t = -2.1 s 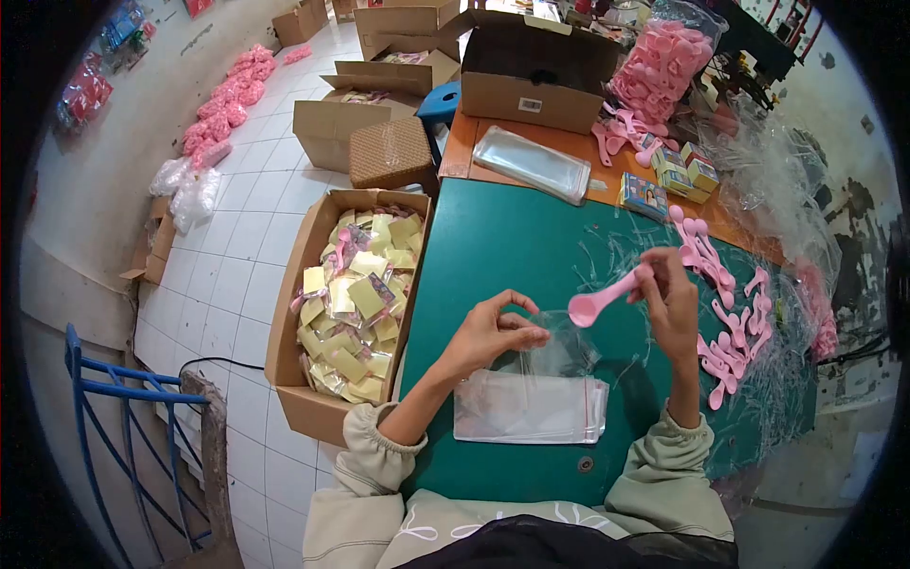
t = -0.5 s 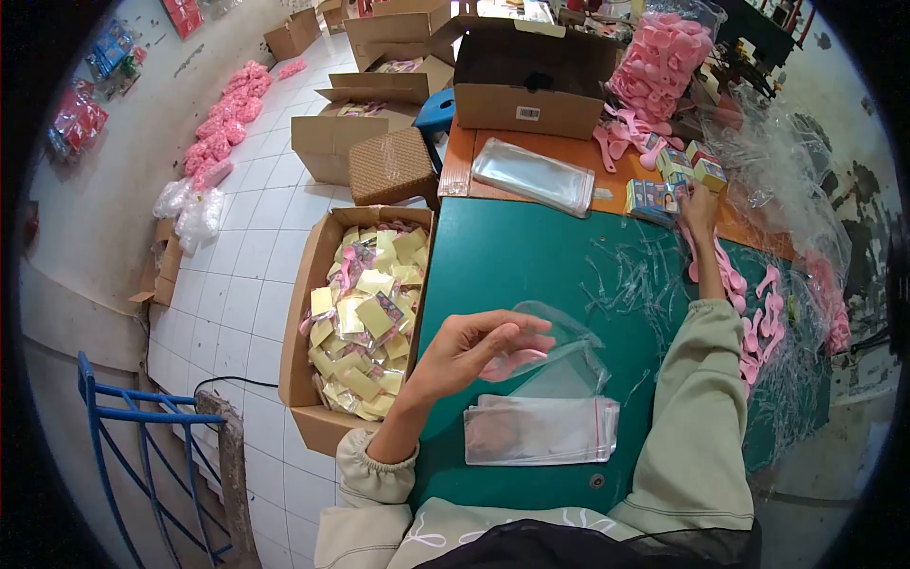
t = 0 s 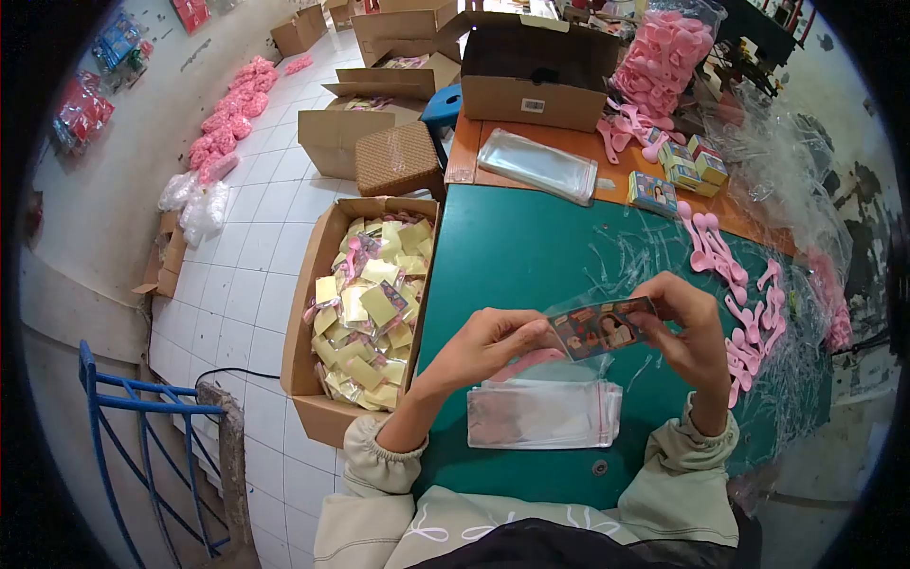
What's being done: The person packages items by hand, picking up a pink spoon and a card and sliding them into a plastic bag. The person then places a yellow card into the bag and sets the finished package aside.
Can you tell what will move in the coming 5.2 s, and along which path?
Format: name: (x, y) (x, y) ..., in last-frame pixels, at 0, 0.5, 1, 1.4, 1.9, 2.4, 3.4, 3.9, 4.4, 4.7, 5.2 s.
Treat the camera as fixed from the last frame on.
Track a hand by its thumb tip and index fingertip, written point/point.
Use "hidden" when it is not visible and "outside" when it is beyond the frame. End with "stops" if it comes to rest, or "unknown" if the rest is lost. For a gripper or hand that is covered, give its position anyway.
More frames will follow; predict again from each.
pink plastic spoon: (523, 363) (546, 379) (555, 328) (553, 324) (548, 323) (557, 284) (549, 310) (543, 315) (554, 308) (557, 312) (554, 316)
picture card with yellow back: (603, 327) (562, 358) (571, 304) (558, 300) (536, 298) (540, 251) (538, 272) (536, 274) (540, 272) (540, 278) (535, 278)
clear plastic bag: (557, 339) (560, 365) (574, 314) (570, 309) (567, 308) (548, 280) (537, 285) stops
left hand: (546, 328)/(556, 340) (562, 358)/(569, 317) (521, 321)/(521, 300) (518, 315)/(524, 304) (510, 305)/(515, 298) (509, 310)/(495, 286) (519, 323)/(504, 280) (517, 322)/(527, 313) (520, 325)/(531, 314) (527, 328)/(522, 321) (529, 321)/(519, 317)
right hand: (631, 322)/(636, 305) (580, 368)/(587, 350) (594, 316)/(606, 316) (577, 308)/(593, 310) (596, 315)/(583, 310) (567, 310)/(567, 277) (527, 361)/(528, 351) (700, 265)/(697, 252) (563, 331)/(567, 316) (566, 327)/(571, 319) (566, 310)/(574, 306)

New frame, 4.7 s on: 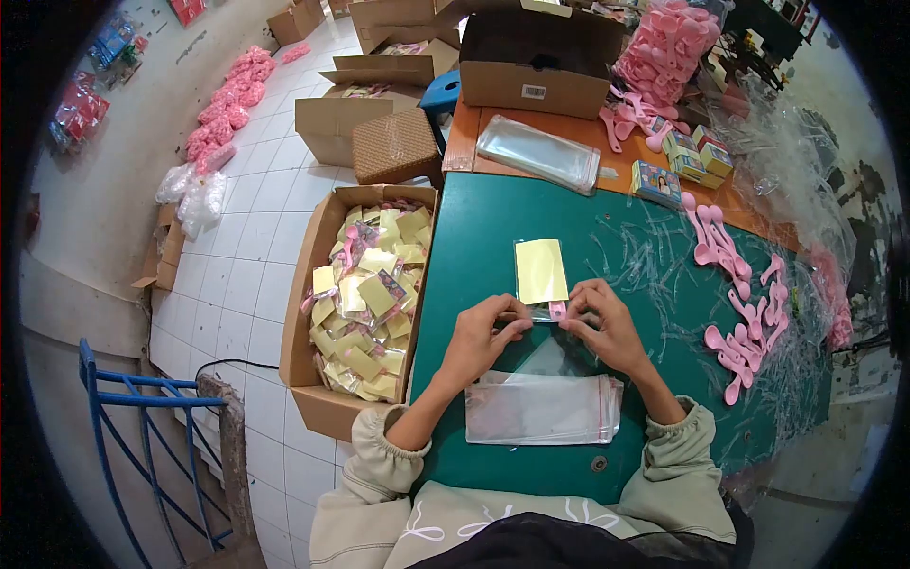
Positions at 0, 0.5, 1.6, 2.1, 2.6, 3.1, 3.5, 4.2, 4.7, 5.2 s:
pink plastic spoon: (557, 306) (554, 309) (527, 313) hidden hidden hidden hidden hidden hidden hidden
pink plastic spoon: (700, 239) (700, 239) (700, 239) (701, 241) (681, 239) (608, 323) (605, 287) (568, 318) (512, 353) (512, 351)
picture card with yellow back: (540, 270) (535, 270) (508, 271) hidden hidden hidden hidden hidden hidden hidden
clear plastic bag: (542, 280) (536, 278) (509, 281) hidden hidden hidden hidden hidden hidden hidden
clear plastic bag: hidden hidden (564, 350) (564, 350) (567, 356) (560, 344) (547, 347) (559, 319) (537, 314) (536, 317)
left hand: (527, 322)/(522, 314) (528, 314)/(519, 310) (496, 316)/(484, 277) (473, 328)/(468, 302) (557, 346)/(564, 311) (550, 321)/(543, 311) (553, 322)/(550, 304) (547, 310)/(558, 308) (532, 296)/(555, 306) (532, 300)/(554, 303)
right hand: (566, 321)/(572, 313) (567, 303)/(576, 300) (588, 296)/(582, 278) (716, 262)/(716, 241) (699, 263)/(692, 238) (622, 306)/(624, 299) (642, 264)/(649, 252) (603, 286)/(612, 278) (650, 227)/(631, 217) (673, 179)/(681, 180)

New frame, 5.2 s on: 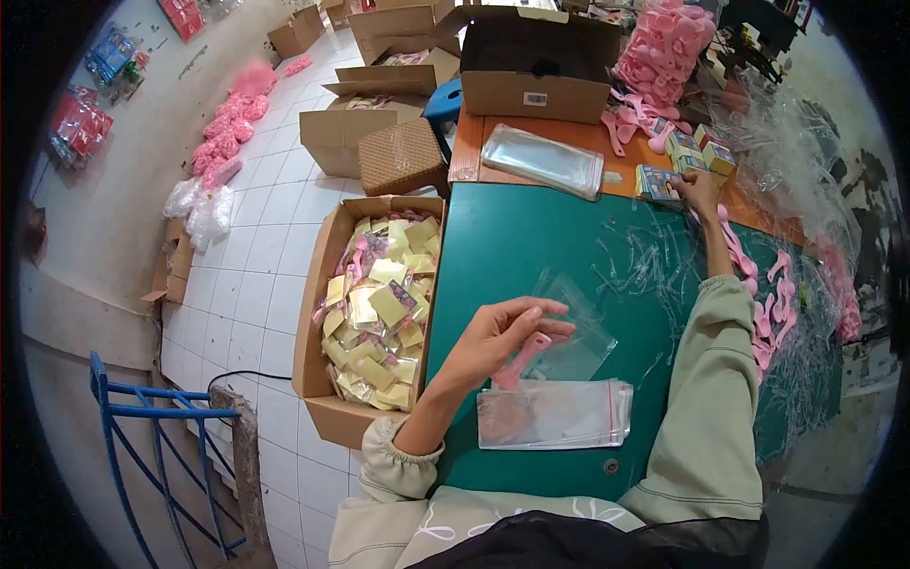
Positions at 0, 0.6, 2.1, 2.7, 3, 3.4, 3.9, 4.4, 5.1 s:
pink plastic spoon: (522, 358) (508, 374) (534, 387) (547, 384) (544, 366) (541, 342) (543, 349) (545, 355) (559, 353)
picture card with yellow back: (660, 179) (697, 169) (558, 367) (558, 367) (554, 301) (535, 304) (537, 315) (535, 321) (540, 322)
clear plastic bag: (545, 324) (537, 332) (556, 376) (560, 376) (564, 318) (536, 317) (537, 326) (536, 333) (541, 333)
left hand: (540, 309)/(561, 310) (526, 319)/(550, 318) (521, 372)/(520, 319) (521, 370)/(520, 324) (519, 352)/(509, 315) (514, 380)/(512, 333) (515, 370)/(516, 332) (519, 370)/(522, 334) (511, 378)/(521, 356)
right hand: (677, 180)/(685, 180) (721, 164)/(727, 164) (586, 376)/(600, 372) (595, 381)/(594, 377) (583, 353)/(583, 327) (543, 391)/(541, 370) (533, 400)/(537, 388) (593, 414)/(595, 399) (568, 375)/(568, 361)

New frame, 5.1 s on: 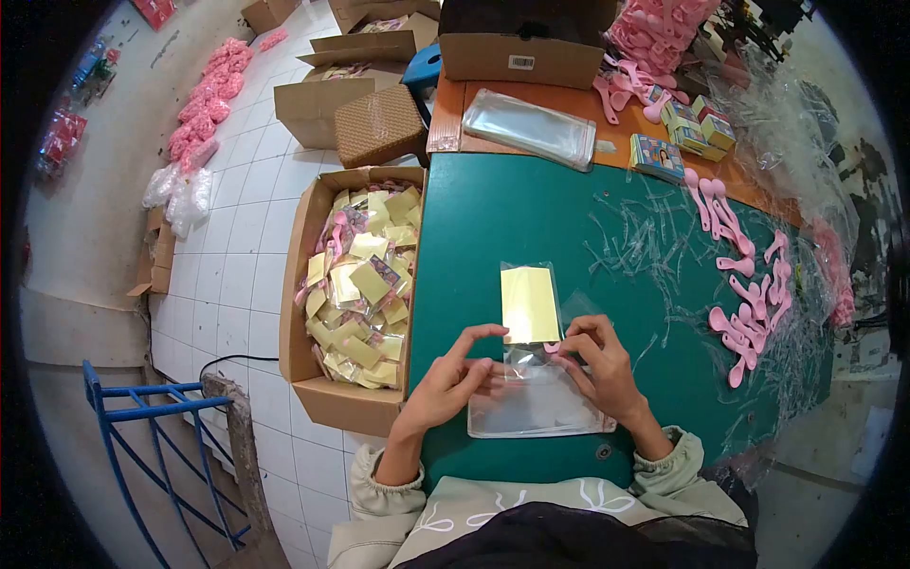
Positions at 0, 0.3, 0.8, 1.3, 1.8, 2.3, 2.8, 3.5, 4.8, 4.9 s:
pink plastic spoon: (698, 198) (698, 198) (698, 198) (698, 198) (698, 198) (717, 192) (622, 278) (598, 305) stops
picture card with yellow back: (529, 304) (528, 310) (525, 310) (524, 310) (364, 266) (362, 258) (362, 258) (362, 258) hidden hidden
clear plastic bag: (530, 316) (530, 316) (527, 314) (526, 314) (365, 272) (362, 261) (362, 261) (362, 261) hidden hidden
clear plastic bag: (579, 310) (579, 310) (579, 310) (579, 310) (579, 310) (579, 310) (575, 323) (568, 339) stops
left hand: (500, 369)/(510, 344) (508, 368)/(506, 358) (516, 360)/(506, 351) (511, 354)/(503, 338) (366, 314)/(348, 279) (554, 333)/(553, 304) (554, 325)/(550, 326) (554, 313)/(560, 310) (557, 325)/(556, 295) (557, 322)/(557, 293)
right hand: (560, 363)/(560, 349) (559, 361)/(562, 351) (559, 341)/(560, 341) (554, 340)/(555, 325) (695, 247)/(699, 235) (733, 208)/(739, 209) (662, 253)/(666, 238) (629, 272)/(640, 258) (644, 269)/(656, 258) (637, 275)/(650, 262)

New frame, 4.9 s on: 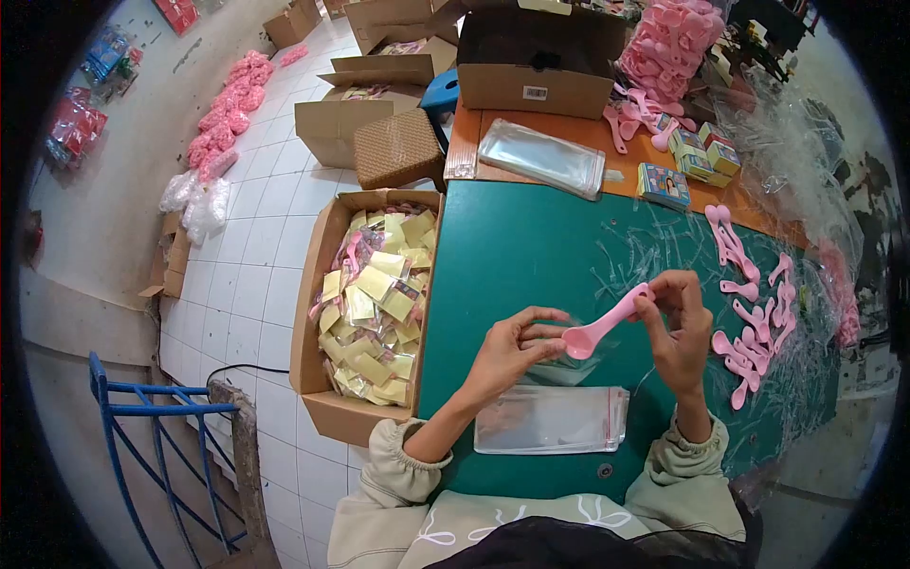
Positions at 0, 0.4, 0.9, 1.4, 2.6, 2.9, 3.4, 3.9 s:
pink plastic spoon: (604, 323) (591, 334) (537, 364) (537, 370) (538, 357) (543, 360) (561, 377) (560, 337)
picture card with yellow back: (664, 182) (664, 182) (664, 182) (662, 181) (639, 294) (615, 328) (582, 354) (580, 318)
clear plastic bag: (566, 357) (574, 336) (557, 342) (566, 334) (564, 334) (557, 346) (569, 363) (576, 327)
left hand: (563, 344)/(563, 316) (561, 334)/(571, 328) (554, 317)/(567, 328) (551, 319)/(567, 329) (560, 318)/(570, 326) (559, 325)/(567, 329) (578, 349)/(583, 323) (543, 340)/(541, 287)
right hand: (638, 299)/(650, 287) (621, 303)/(633, 291) (586, 377)/(577, 340) (681, 183)/(693, 190) (662, 297)/(660, 285) (645, 317)/(646, 301) (591, 365)/(604, 345) (606, 320)/(626, 314)

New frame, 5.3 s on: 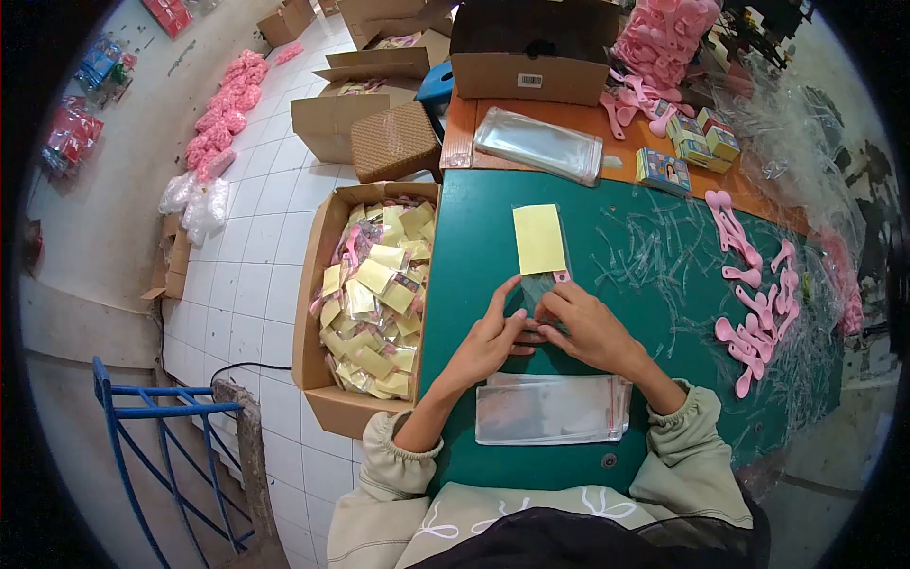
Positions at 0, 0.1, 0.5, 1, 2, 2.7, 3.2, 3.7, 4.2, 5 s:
pink plastic spoon: (560, 276) (562, 276) (560, 289) (553, 293) (557, 287) (558, 297) (556, 296) (445, 284) hidden hidden
pink plastic spoon: hidden hidden hidden hidden hidden hidden hidden hidden (728, 224) (618, 341)
picture card with yellow back: (539, 239) (538, 240) (539, 250) (539, 252) (537, 249) (532, 256) (531, 255) (418, 247) hidden hidden
clear plastic bag: (542, 257) (541, 259) (540, 264) (542, 280) (538, 259) (534, 263) (533, 262) (421, 255) hidden hidden
clear plastic bag: hidden hidden hidden (554, 410) (554, 410) (554, 410) (554, 410) (554, 410) (554, 410) (549, 390)
left hand: (522, 313)/(520, 282) (522, 312)/(522, 283) (523, 306)/(528, 273) (527, 311)/(539, 303) (529, 304)/(522, 294) (524, 299)/(513, 285) (524, 303)/(512, 276) (410, 298)/(394, 266) (547, 368)/(542, 349) (564, 349)/(566, 342)
right hand: (545, 332)/(547, 319) (543, 336)/(548, 323) (541, 346)/(543, 338) (700, 264)/(704, 238) (566, 291)/(567, 288) (564, 284)/(575, 281) (562, 287)/(561, 260) (684, 223)/(680, 215) (732, 233)/(736, 227) (634, 314)/(629, 304)

